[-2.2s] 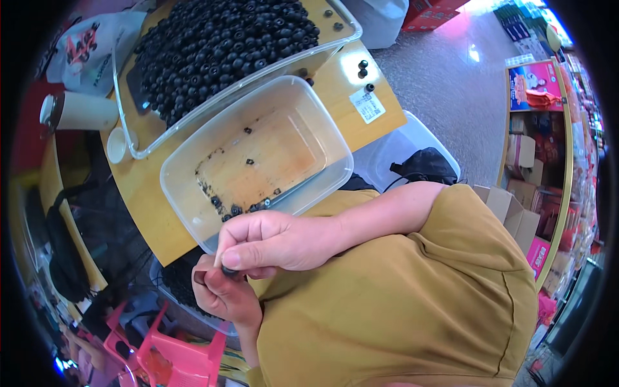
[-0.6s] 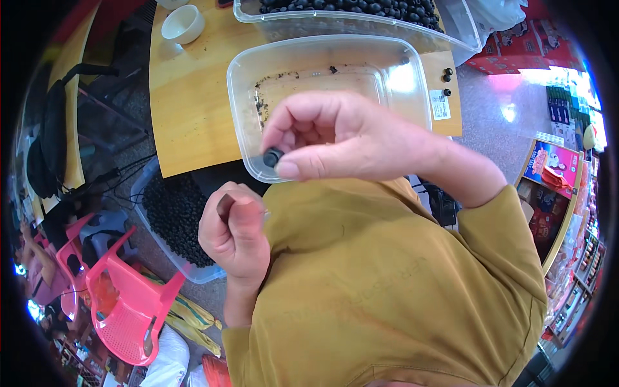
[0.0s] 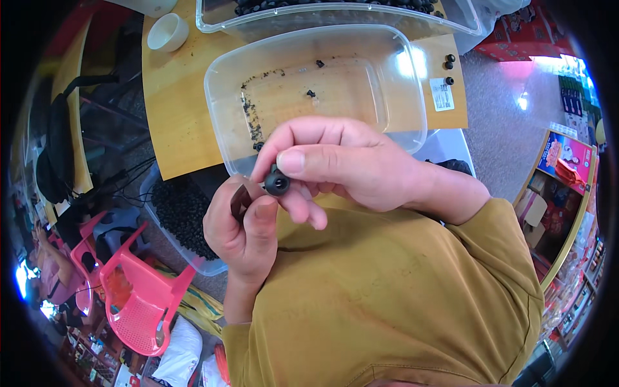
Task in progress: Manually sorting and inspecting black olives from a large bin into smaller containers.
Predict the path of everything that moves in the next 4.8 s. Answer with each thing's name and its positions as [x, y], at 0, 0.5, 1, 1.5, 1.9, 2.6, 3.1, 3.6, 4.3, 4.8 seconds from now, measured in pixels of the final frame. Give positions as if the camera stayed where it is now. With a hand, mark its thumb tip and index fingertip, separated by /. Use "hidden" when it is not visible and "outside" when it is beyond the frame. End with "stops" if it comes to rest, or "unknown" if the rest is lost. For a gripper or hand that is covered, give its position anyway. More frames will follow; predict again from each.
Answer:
small metal blade: [240, 201] [254, 212] [257, 207] [272, 198] [295, 191] [301, 195] [281, 196] [289, 186] [305, 166] hidden
black olive-like bead: [278, 182] [273, 192] [275, 190] [274, 181] [281, 181] [286, 185] [279, 186] [292, 175] [343, 139] [358, 57]
left hand: [267, 199]/[261, 201] [285, 207]/[264, 202] [295, 205]/[268, 202] [305, 186]/[270, 202] [309, 180]/[276, 199] [316, 187]/[281, 200] [301, 190]/[273, 199] [259, 195]/[264, 197] [355, 163]/[306, 176] [285, 191]/[284, 213]
right hand: [285, 164]/[261, 183] [281, 169]/[263, 185] [279, 162]/[266, 185] [277, 153]/[279, 181] [279, 150]/[283, 174] [280, 154]/[289, 178] [269, 158]/[283, 179] [286, 141]/[291, 175] [338, 97]/[323, 135] [366, 15]/[349, 49]

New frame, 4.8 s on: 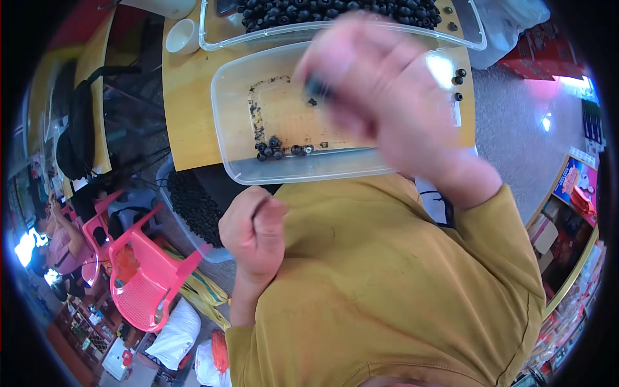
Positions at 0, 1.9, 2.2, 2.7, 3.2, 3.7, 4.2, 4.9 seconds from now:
small metal blade: hidden [246, 211] [263, 206] [262, 212] [300, 221] [282, 228] [302, 234] [286, 229]
black olive-like bead: hidden [266, 209] [277, 205] [272, 211] [283, 213] [280, 222] [285, 219] [284, 176]
left hand: [270, 197]/[271, 214] [279, 221]/[262, 193] [294, 216]/[274, 195] [301, 221]/[272, 203] [311, 214]/[278, 219] [319, 229]/[275, 220] [314, 222]/[276, 221] [299, 215]/[277, 220]
right hand: [321, 47]/[314, 79] [278, 214]/[251, 195] [290, 199]/[262, 201] [286, 201]/[271, 201] [296, 193]/[280, 203] [295, 205]/[279, 219] [292, 193]/[281, 211] [296, 147]/[285, 166]

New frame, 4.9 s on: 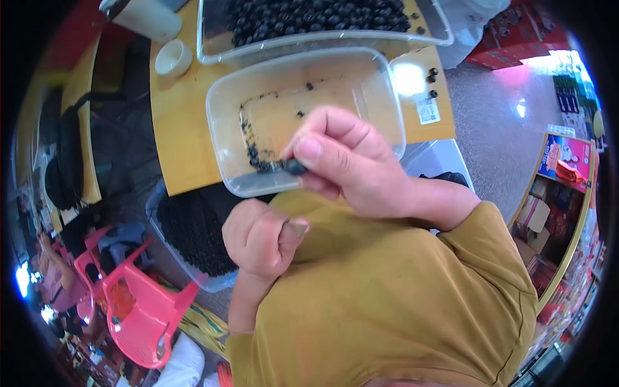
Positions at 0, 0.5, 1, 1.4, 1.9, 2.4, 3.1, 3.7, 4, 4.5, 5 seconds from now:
small metal blade: [294, 230] [247, 241] [242, 240] [239, 239] [233, 237] [239, 234] [246, 227] [252, 225] [257, 227] [261, 227] [283, 230]
black olive-like bead: hidden hidden hidden [245, 170] [244, 220] [250, 220] [253, 218] [256, 213] [258, 214] [260, 216] [264, 220]
left hand: [306, 215]/[284, 223] [260, 223]/[256, 232] [244, 232]/[246, 236] [240, 223]/[241, 231] [269, 233]/[246, 226] [271, 229]/[251, 206] [281, 228]/[255, 217] [283, 219]/[259, 219] [285, 215]/[261, 220] [293, 219]/[261, 229] [299, 219]/[269, 230]
right hand: [305, 137]/[295, 159] [280, 121]/[274, 106] [291, 166]/[284, 158] [251, 168]/[249, 167] [253, 216]/[237, 219] [261, 218]/[236, 223] [259, 216]/[250, 208] [261, 196]/[250, 211] [265, 196]/[257, 212] stops

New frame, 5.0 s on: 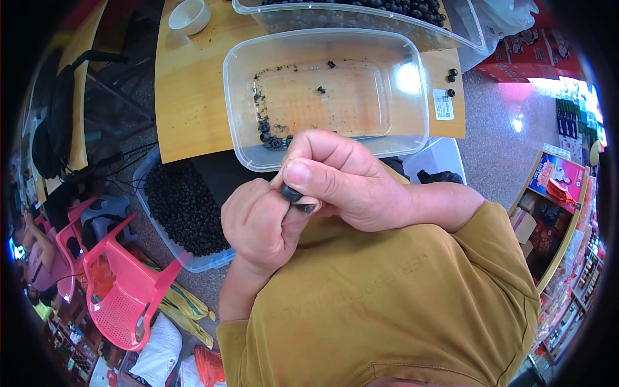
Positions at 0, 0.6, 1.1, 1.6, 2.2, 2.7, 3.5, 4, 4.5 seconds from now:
small metal blade: [304, 207] [300, 207] [299, 201] hidden hidden hidden [252, 208] [263, 197] [285, 212]
black olive-like bead: hidden hidden hidden hidden hidden hidden [281, 178] [283, 184] [283, 191]
small clear plastic tub: [326, 97] [326, 97] [326, 97] [326, 97] [314, 101] stops
left hand: [324, 196]/[286, 207] [321, 196]/[281, 204] [319, 189]/[282, 197] [287, 195]/[272, 200] [254, 195]/[254, 203] [247, 197]/[247, 210] [280, 195]/[269, 194] [301, 197]/[274, 188] [311, 194]/[277, 202]
right hand: [295, 164]/[286, 187] [291, 163]/[285, 186] [289, 156]/[288, 180] outside [293, 152]/[287, 145] [284, 144]/[279, 137] [295, 159]/[266, 173] [297, 164]/[276, 180] [300, 172]/[275, 182]

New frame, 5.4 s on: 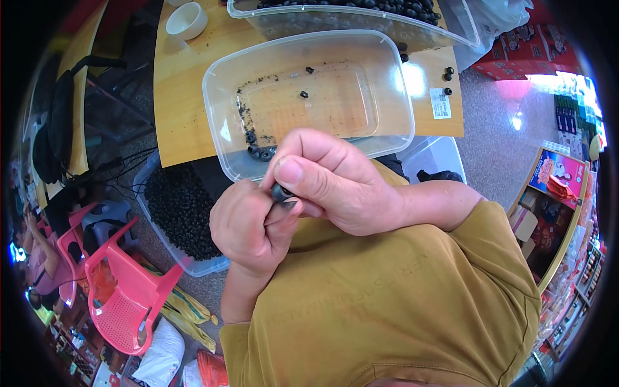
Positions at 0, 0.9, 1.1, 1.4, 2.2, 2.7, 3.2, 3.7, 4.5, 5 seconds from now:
small metal blade: [282, 209] [279, 209] [266, 207] [260, 198] [246, 205] [215, 208] [217, 213] [206, 202] [189, 204] [221, 212]
black olive-like bead: [281, 192] [282, 192] [286, 201] [288, 208] hidden hidden hidden hidden hidden hidden
small clear plastic tub: [309, 102] [309, 102] [309, 102] [309, 102] [309, 102] [309, 102] [281, 111] stops
left hand: [312, 197]/[272, 210] [312, 202]/[271, 209] [306, 209]/[268, 204] [265, 207]/[267, 196] [262, 198]/[261, 202] [225, 200]/[235, 206] [222, 206]/[234, 210] [215, 199]/[231, 202] [198, 199]/[219, 211] [236, 205]/[244, 200]
right hand: [291, 163]/[272, 188] [291, 165]/[275, 188] [290, 172]/[274, 197] [290, 178]/[275, 201] outside outside [265, 163]/[257, 153] [253, 159]/[250, 150] [248, 152]/[253, 151] [243, 192]/[225, 196]

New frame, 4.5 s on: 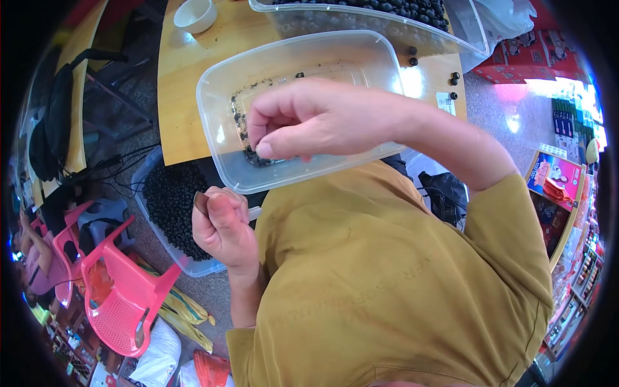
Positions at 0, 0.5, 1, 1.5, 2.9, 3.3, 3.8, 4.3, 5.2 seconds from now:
small metal blade: [201, 203] [239, 212] [246, 212] [249, 209] [261, 209] [261, 211] [257, 213] [261, 210] [258, 217]
black olive-like bead: hidden [263, 190] [263, 193] [266, 190] [277, 190] [278, 192] [279, 198] [286, 200] [291, 195]
left hand: [213, 198]/[233, 211] [258, 205]/[262, 199] [264, 210]/[267, 197] [259, 213]/[271, 193] [274, 209]/[277, 185] [274, 211]/[275, 187] [276, 218]/[271, 183] [280, 223]/[266, 178] [272, 218]/[280, 204]
right hand: [269, 150]/[272, 148] [275, 192]/[250, 196] [283, 196]/[248, 194] [286, 202]/[248, 189] [290, 195]/[259, 194] [290, 201]/[258, 199] [299, 202]/[257, 198] [305, 206]/[266, 202] [312, 195]/[269, 196]

